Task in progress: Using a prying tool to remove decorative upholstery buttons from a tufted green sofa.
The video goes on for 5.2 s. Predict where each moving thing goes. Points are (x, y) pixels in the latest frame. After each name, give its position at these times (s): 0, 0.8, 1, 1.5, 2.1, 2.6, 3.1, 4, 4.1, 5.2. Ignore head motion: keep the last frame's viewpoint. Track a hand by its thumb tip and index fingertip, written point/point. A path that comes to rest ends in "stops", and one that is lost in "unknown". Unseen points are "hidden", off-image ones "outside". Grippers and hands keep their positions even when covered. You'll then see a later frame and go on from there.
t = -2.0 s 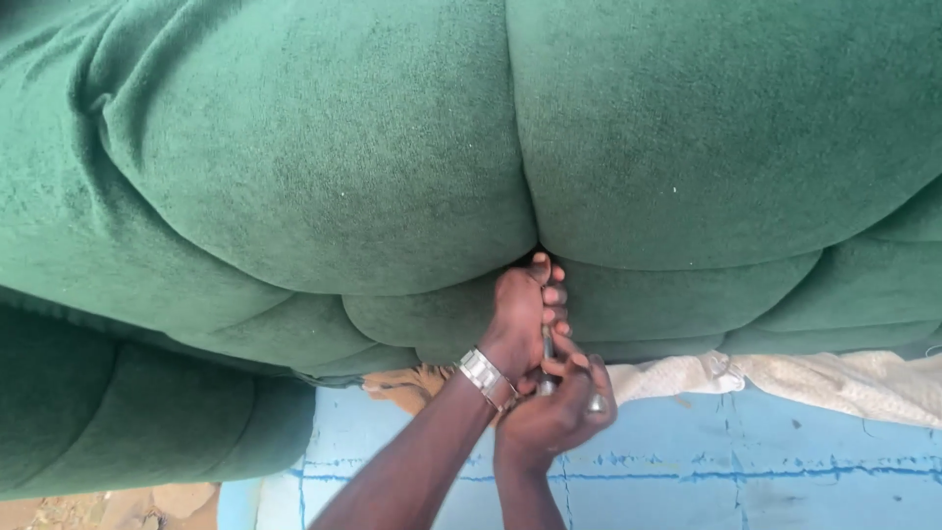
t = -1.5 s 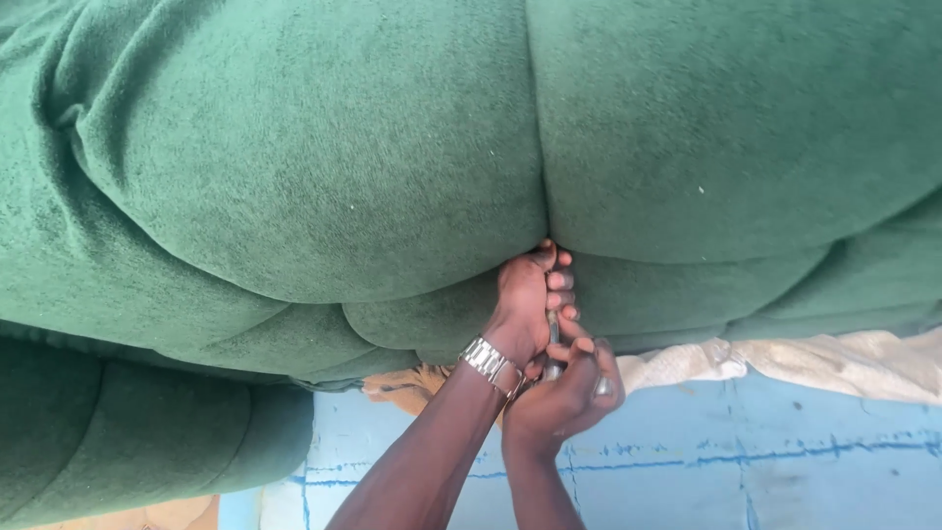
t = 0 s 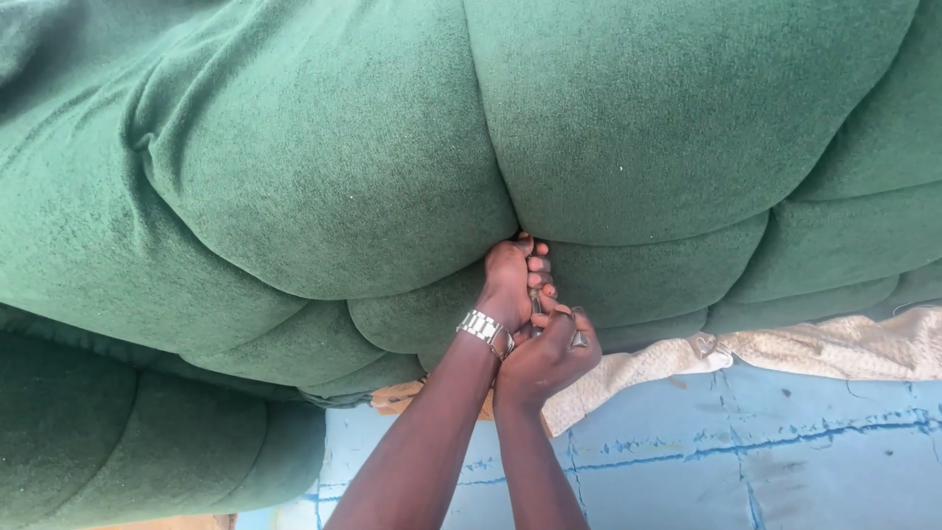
left hand: (526, 244)/(540, 251) (529, 242)/(544, 250) (529, 242)/(542, 252) (528, 224)/(545, 240) (531, 226)/(548, 239) (531, 232)/(545, 238) stops
right hand: (555, 312)/(535, 318) (560, 307)/(539, 298) (568, 310)/(547, 298) (567, 307)/(548, 299) (572, 305)/(562, 328) (565, 306)/(556, 323) (568, 306)/(551, 323) (574, 295)/(552, 305) (573, 291)/(552, 307) (566, 308)/(546, 326)

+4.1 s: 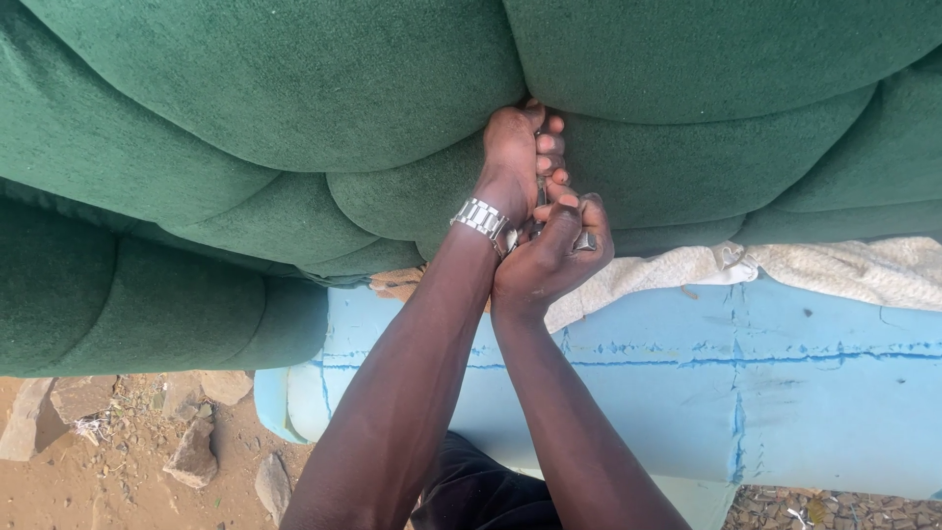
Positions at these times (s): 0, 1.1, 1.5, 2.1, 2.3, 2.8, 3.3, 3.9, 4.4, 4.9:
metal prying tool: (542, 188) (541, 191) (548, 191) (547, 191) (547, 190) (543, 192) (536, 220) (537, 205) (536, 215) (534, 231)
left hand: (535, 109)/(554, 122) (538, 115)/(551, 127) (540, 117)/(558, 124) (541, 118)/(558, 124) (540, 119)/(557, 125) (540, 119)/(553, 131) (550, 138)/(554, 157) (562, 130)/(552, 146) (564, 135)/(550, 153) (561, 124)/(566, 152)
right hand: (573, 194)/(545, 212) (562, 215)/(536, 234) (576, 213)/(552, 235) (577, 209)/(555, 233) (576, 209)/(553, 234) (564, 221)/(540, 213) (551, 219)/(528, 241) (552, 204)/(526, 212) (556, 207)/(537, 235) (536, 211)/(556, 202)

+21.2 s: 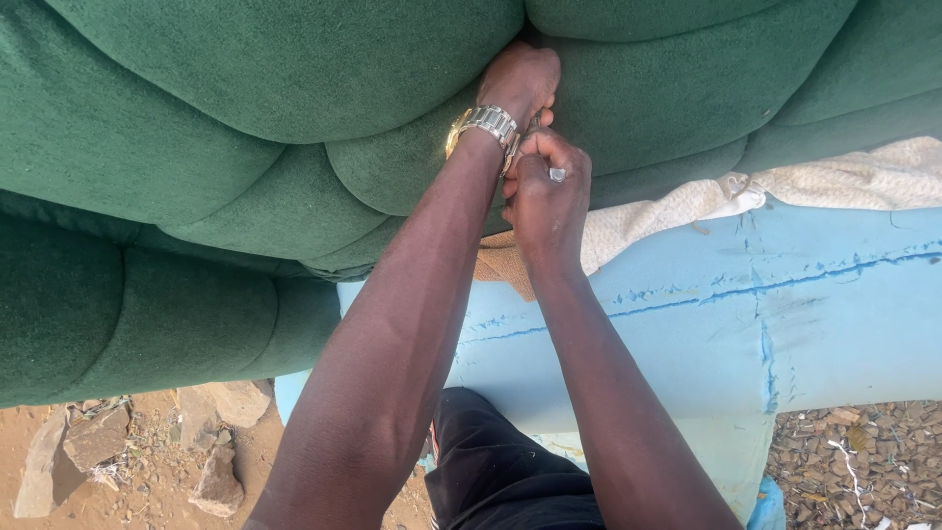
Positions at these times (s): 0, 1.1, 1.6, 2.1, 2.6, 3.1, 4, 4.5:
metal prying tool: (528, 131) (528, 129) (530, 130) (548, 118) (554, 103) (599, 214) (610, 290) (583, 302)
left hand: (539, 73)/(552, 91) (539, 73)/(552, 89) (544, 83)/(554, 106) (569, 70)/(561, 98) (548, 122)/(557, 106) (565, 122)/(557, 101) (566, 156)/(569, 148) (570, 167)/(576, 148)
right hand: (528, 166)/(519, 177) (528, 164)/(519, 178) (520, 165)/(507, 181) (533, 165)/(518, 180) (567, 150)/(541, 156) (606, 302)/(581, 291) (619, 363)/(598, 354) (596, 346)/(581, 317)

